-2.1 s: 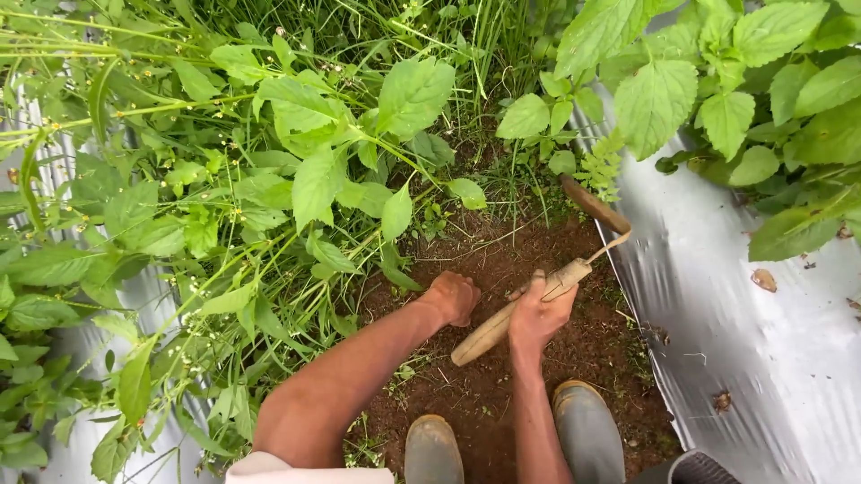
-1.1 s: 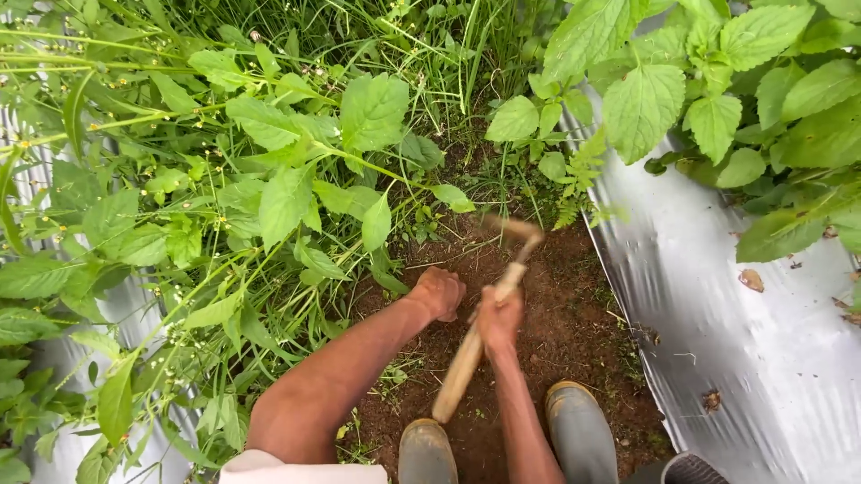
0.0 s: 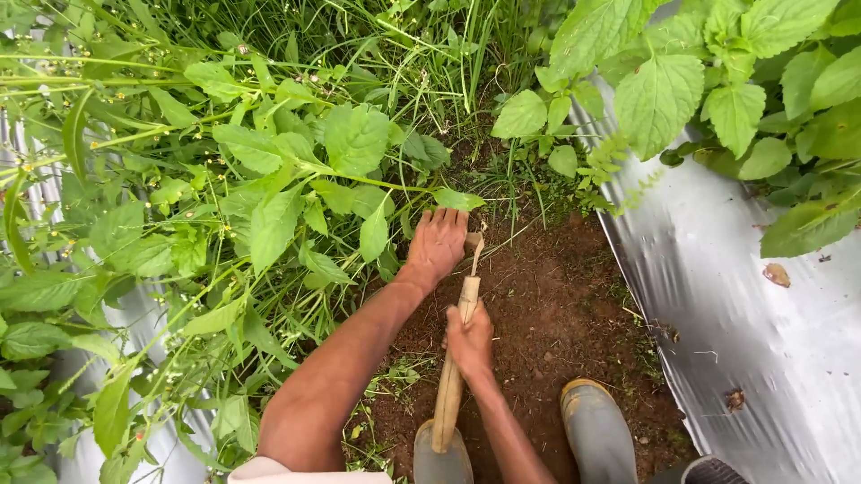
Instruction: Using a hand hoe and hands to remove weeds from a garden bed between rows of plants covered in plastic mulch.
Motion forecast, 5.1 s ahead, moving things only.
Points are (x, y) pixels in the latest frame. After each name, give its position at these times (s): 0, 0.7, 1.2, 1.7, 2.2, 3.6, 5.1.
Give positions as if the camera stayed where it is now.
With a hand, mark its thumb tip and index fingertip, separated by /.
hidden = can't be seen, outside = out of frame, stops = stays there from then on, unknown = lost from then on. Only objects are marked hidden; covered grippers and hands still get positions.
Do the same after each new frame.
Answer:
hand hoe with wooden handle: (467, 304) (555, 294) (561, 294) (527, 288) (554, 282) (565, 303) (566, 292)
left hand: (458, 235)/(461, 219) (439, 237)/(468, 210) (457, 225)/(480, 204) (427, 226)/(428, 187) (417, 234)/(428, 191) (410, 241)/(426, 195) (411, 242)/(429, 196)
right hand: (453, 312)/(456, 307) (541, 293)/(541, 293) (545, 292)/(545, 293) (512, 288)/(512, 286) (536, 275)/(541, 273) (522, 311)/(535, 305) (536, 307)/(542, 309)

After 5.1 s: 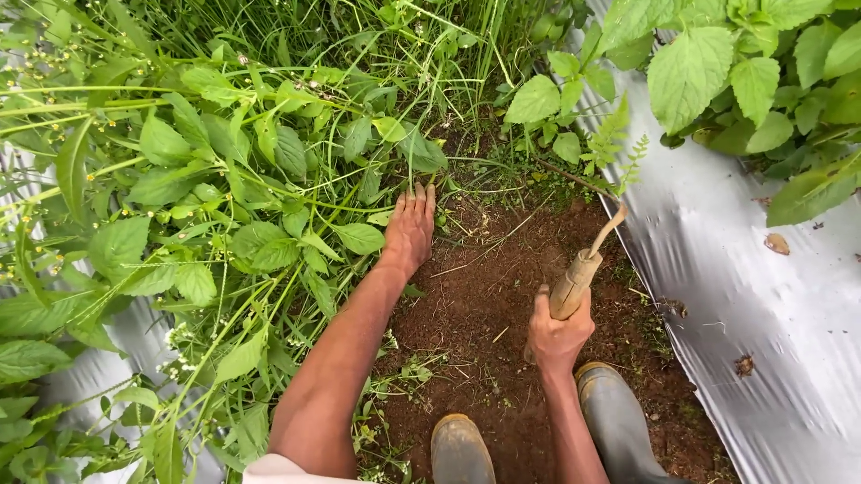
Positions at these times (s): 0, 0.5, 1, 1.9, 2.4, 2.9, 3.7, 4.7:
hand hoe with wooden handle: (579, 276) (583, 281) (569, 272) (568, 268) (525, 271) (593, 259) (526, 266) (539, 257)
left hand: (416, 238)/(432, 191) (420, 243)/(432, 193) (424, 238)/(432, 192) (425, 244)/(432, 196) (429, 246)/(431, 195) (432, 238)/(434, 191) (440, 237)/(448, 193) (442, 229)/(451, 191)
right hand: (550, 293)/(556, 294) (550, 298)/(552, 296) (532, 301)/(545, 290) (543, 293)/(553, 285) (521, 311)/(532, 305) (555, 288)/(562, 293) (517, 305)/(529, 297) (533, 298)/(543, 293)

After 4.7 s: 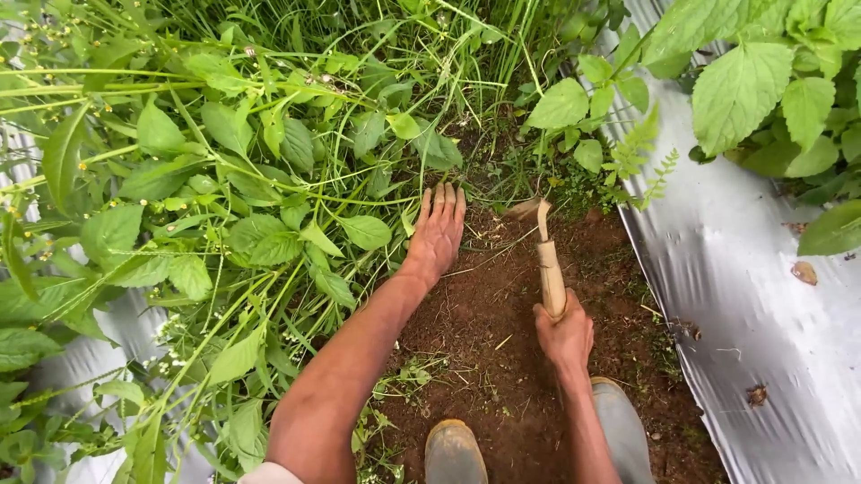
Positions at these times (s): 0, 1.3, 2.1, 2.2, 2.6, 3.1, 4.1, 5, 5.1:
hand hoe with wooden handle: (549, 266) (586, 277) (525, 286) (504, 286) (510, 284) (507, 286) (552, 317) (527, 313) (546, 317)
left hand: (451, 232)/(462, 194) (468, 213)/(475, 205) (392, 234)/(396, 221) (394, 243)/(397, 228) (402, 285)/(408, 264) (433, 277)/(438, 262) (438, 292)/(449, 286) (427, 300)/(430, 312) (426, 301)/(429, 315)
right hand: (540, 309)/(551, 304) (559, 288)/(562, 297) (495, 289)/(498, 292) (472, 291)/(474, 293) (479, 283)/(480, 288) (491, 285)/(482, 291) (537, 314)/(519, 322) (513, 316)/(498, 323) (533, 313)/(517, 319)

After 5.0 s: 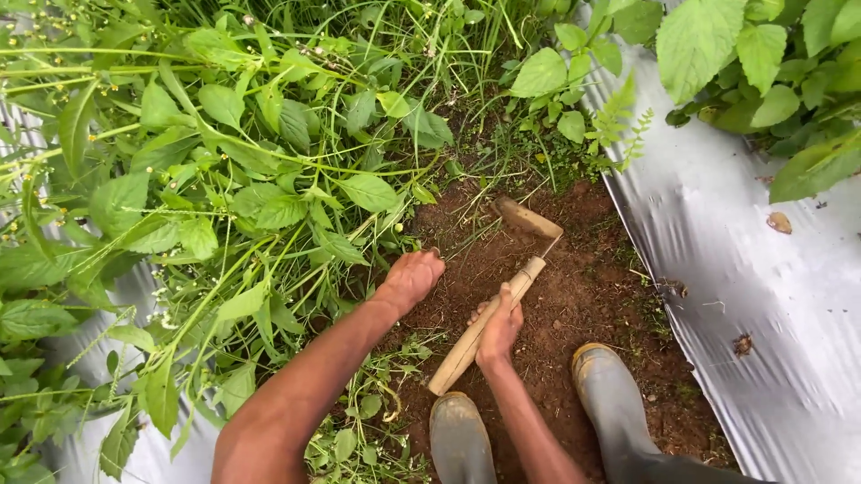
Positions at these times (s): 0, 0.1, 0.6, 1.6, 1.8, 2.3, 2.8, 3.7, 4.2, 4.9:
hand hoe with wooden handle: (522, 282) (540, 284) (529, 272) (545, 258) (560, 260) (532, 268) (566, 269) (514, 266) (540, 258) (561, 266)
left hand: (425, 280)/(428, 291) (425, 280)/(428, 293) (403, 285)/(405, 292) (470, 241)/(476, 241) (457, 249)/(462, 247) (444, 284)/(449, 279) (449, 295)/(450, 293) (451, 296)/(453, 293) (475, 211)/(492, 192) (434, 183)/(454, 177)
right hand: (508, 285)/(495, 294) (528, 281)/(513, 289) (516, 270)/(501, 278) (530, 260)/(526, 266) (538, 260)/(533, 265) (519, 268)/(513, 276) (543, 260)/(536, 265) (513, 267)/(507, 271) (528, 259)/(522, 272) (550, 267)/(546, 279)

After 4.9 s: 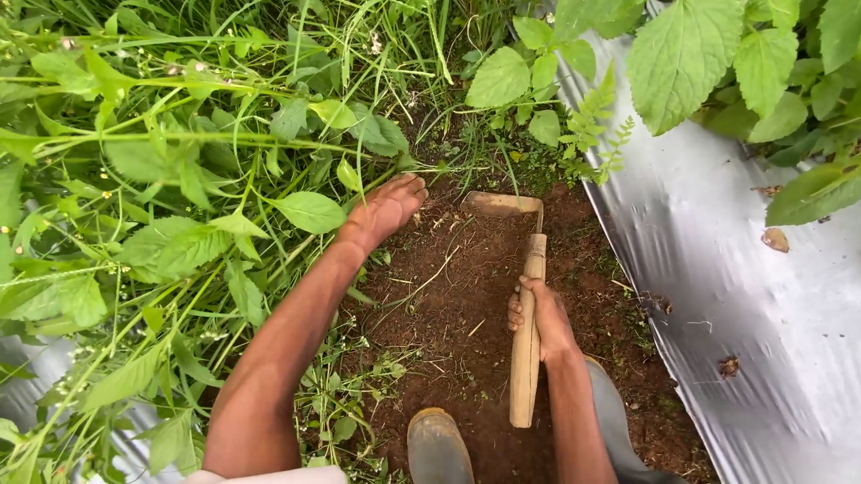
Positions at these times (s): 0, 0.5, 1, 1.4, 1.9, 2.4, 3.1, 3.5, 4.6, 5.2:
hand hoe with wooden handle: (533, 276) (527, 269) (490, 252) (473, 254) (464, 215) (484, 218) (481, 240) (479, 240) (477, 256) (478, 251)
bunch of tall leafy weeds: (199, 219) (199, 219) (199, 219) (199, 219) (199, 219) (199, 219) (199, 219) (199, 219) (199, 302) (207, 301)
left hand: (389, 190)/(413, 180) (395, 175)/(403, 165) (433, 230)/(420, 200) (430, 190)/(427, 197) (406, 189)/(419, 208) (404, 240)/(420, 265) (422, 254)/(408, 244) (381, 216)/(375, 183) (398, 255)/(423, 280) (428, 277)/(401, 253)
right hand: (520, 277)/(517, 289) (513, 274)/(511, 286) (474, 252)/(471, 263) (459, 260)/(470, 266) (451, 231)/(454, 231) (470, 227)/(475, 228) (479, 253)/(480, 256) (468, 251)/(469, 258) (459, 260)/(462, 269) (471, 255)/(466, 262)

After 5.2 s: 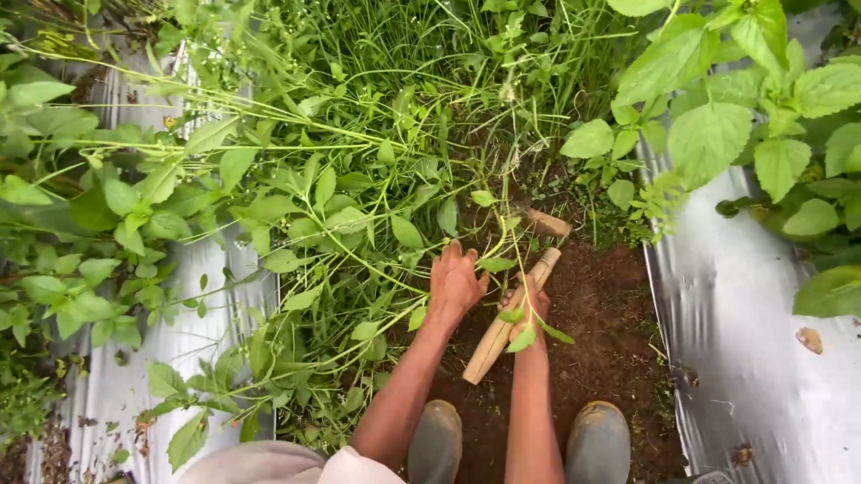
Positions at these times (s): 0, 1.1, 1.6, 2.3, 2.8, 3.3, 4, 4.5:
hand hoe with wooden handle: (535, 280) (537, 283) (529, 285) (523, 291) (528, 291) (563, 363) outside outside
bunch of tall leafy weeds: (347, 222) (362, 210) (357, 223) (353, 227) (366, 216) (363, 245) hidden hidden
left hand: (488, 278)/(474, 254) (488, 234)/(494, 220) (484, 274)/(478, 257) (471, 321)/(468, 263) (455, 268)/(439, 251) (464, 297)/(460, 276) outside/(394, 403) unknown
right hand: (528, 280)/(521, 286) (527, 281)/(526, 292) (520, 281)/(511, 290) (511, 280)/(510, 292) (512, 287)/(511, 298) (550, 353)/(565, 368) outside outside

